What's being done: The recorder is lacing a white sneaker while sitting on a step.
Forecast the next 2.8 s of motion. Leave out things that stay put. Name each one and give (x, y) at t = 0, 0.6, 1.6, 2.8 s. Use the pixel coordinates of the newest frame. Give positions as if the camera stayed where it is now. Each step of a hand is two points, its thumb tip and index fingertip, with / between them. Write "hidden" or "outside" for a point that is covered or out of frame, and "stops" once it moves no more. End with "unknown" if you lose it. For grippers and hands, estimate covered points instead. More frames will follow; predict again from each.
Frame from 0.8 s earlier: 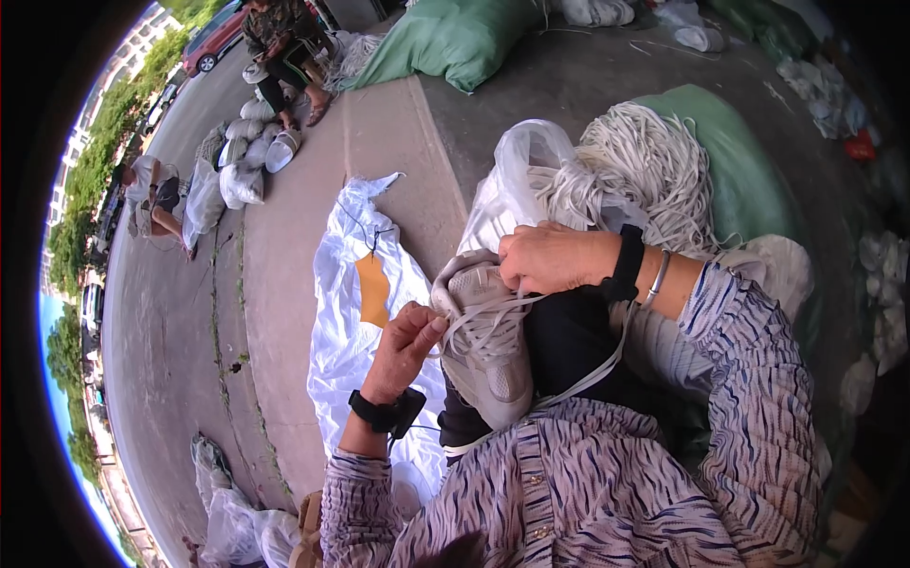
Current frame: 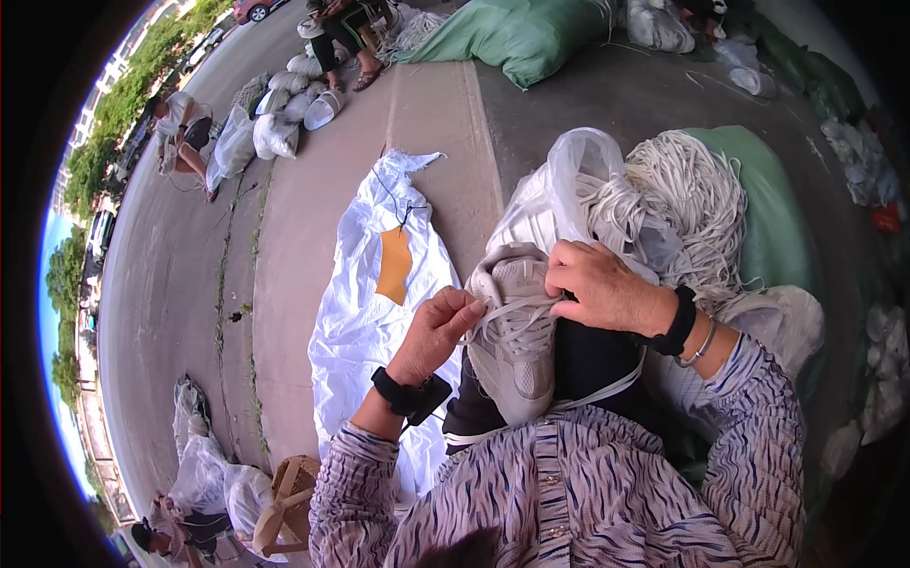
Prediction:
white sneaker: (512, 338) (512, 341) (516, 336) (493, 339)
white flat shoelace: (518, 312) (520, 315) (532, 306) (493, 315)
left hand: (478, 305)/(478, 317) (484, 301)/(484, 312) (474, 293)/(484, 309) (476, 277)/(483, 266)
right hand: (560, 303)/(562, 291) (538, 283)/(543, 280) (577, 251)/(578, 250) (545, 337)/(546, 313)

